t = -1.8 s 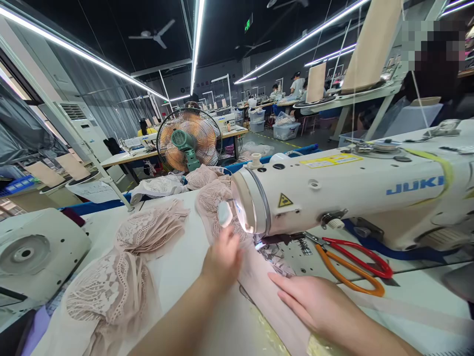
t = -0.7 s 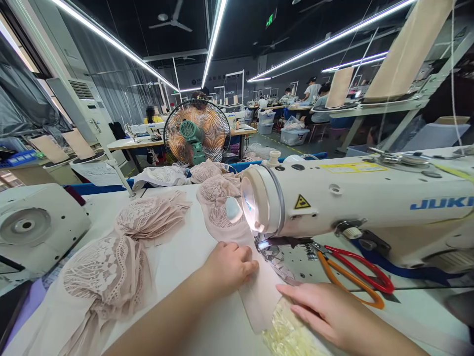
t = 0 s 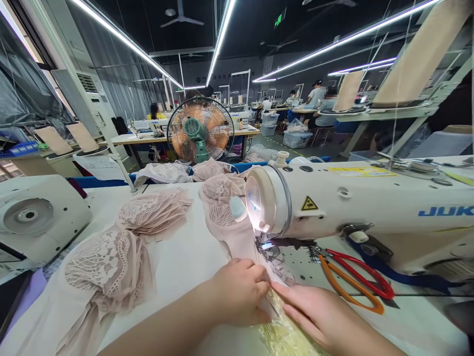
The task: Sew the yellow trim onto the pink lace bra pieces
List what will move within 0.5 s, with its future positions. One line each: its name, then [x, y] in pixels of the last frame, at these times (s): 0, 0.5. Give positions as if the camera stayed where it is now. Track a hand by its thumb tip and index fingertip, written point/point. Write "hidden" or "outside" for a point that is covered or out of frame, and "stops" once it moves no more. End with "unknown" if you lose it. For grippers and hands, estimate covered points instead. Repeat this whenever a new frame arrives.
left hand: [270, 326]/[262, 293] [263, 305]/[260, 282]
right hand: [286, 301]/[269, 289] [279, 293]/[266, 272]

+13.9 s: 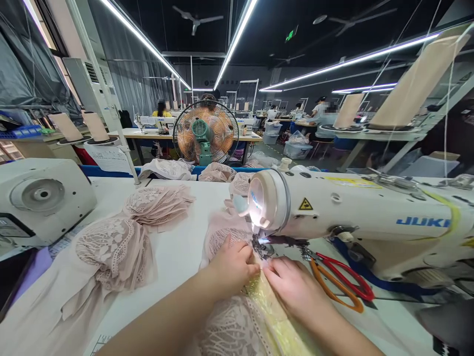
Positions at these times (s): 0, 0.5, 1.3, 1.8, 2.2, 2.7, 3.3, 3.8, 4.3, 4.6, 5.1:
pink lace bra piece: [230, 282] [228, 279] [227, 278] [232, 274] [234, 277] [235, 272] [234, 269] [234, 265] [233, 261] [234, 261] [238, 250]
left hand: [251, 277]/[258, 270] [245, 262]/[251, 250] [251, 287]/[250, 285] [229, 266]/[240, 250] [247, 282]/[249, 277] [262, 277]/[254, 265] [263, 276]/[255, 261] [261, 272]/[253, 256] [266, 295]/[252, 259] [265, 318]/[248, 258] [244, 279]/[235, 233]
right hand: [277, 278]/[268, 277] [278, 272]/[266, 272] [296, 310]/[283, 295] [262, 304]/[259, 321] [273, 307]/[259, 294] [276, 303]/[263, 277] [273, 289]/[260, 274] [272, 283]/[262, 265] [273, 282]/[265, 267] [285, 304]/[267, 290] [277, 288]/[260, 265]

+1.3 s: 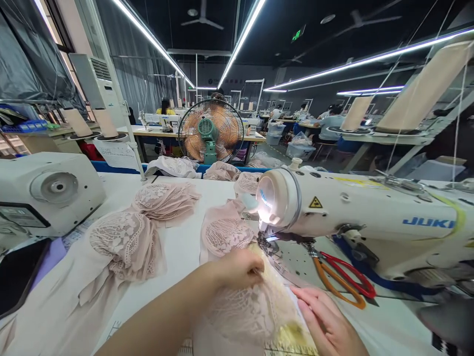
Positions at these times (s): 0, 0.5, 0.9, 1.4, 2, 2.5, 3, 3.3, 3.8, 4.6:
pink lace bra piece: [234, 272] [239, 268] [240, 271] [241, 266] [240, 265] [240, 261] [239, 256] [241, 256] [244, 246] [247, 247]
left hand: [258, 281]/[257, 279] [235, 261]/[246, 246] [253, 276]/[255, 272] [268, 272]/[260, 261] [269, 271]/[260, 257] [267, 267]/[259, 252] [273, 289]/[258, 255] [272, 310]/[255, 254] [250, 274]/[242, 229] [257, 260]/[251, 246]
right hand: [302, 304]/[289, 289] [269, 296]/[266, 313] [279, 300]/[265, 289] [282, 297]/[269, 272] [279, 284]/[265, 270] [278, 278]/[267, 261] [279, 277]/[270, 263] [291, 298]/[273, 285] [282, 283]/[265, 261] [293, 306]/[271, 285]

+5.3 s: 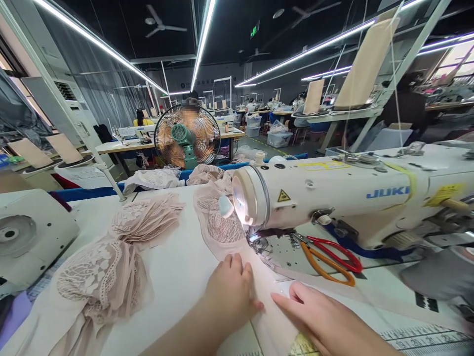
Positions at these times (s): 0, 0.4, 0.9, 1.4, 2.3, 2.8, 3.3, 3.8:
pink lace bra piece: [237, 247] [234, 242] [230, 231] [230, 225] [224, 216] [221, 208] [219, 205] [223, 206]
left hand: [266, 307]/[248, 263] [251, 285]/[242, 252] [244, 265]/[245, 249] [253, 295]/[255, 288] [245, 266]/[247, 254] [226, 246]/[222, 233] [240, 237]/[235, 233] [68, 264]/[63, 267]

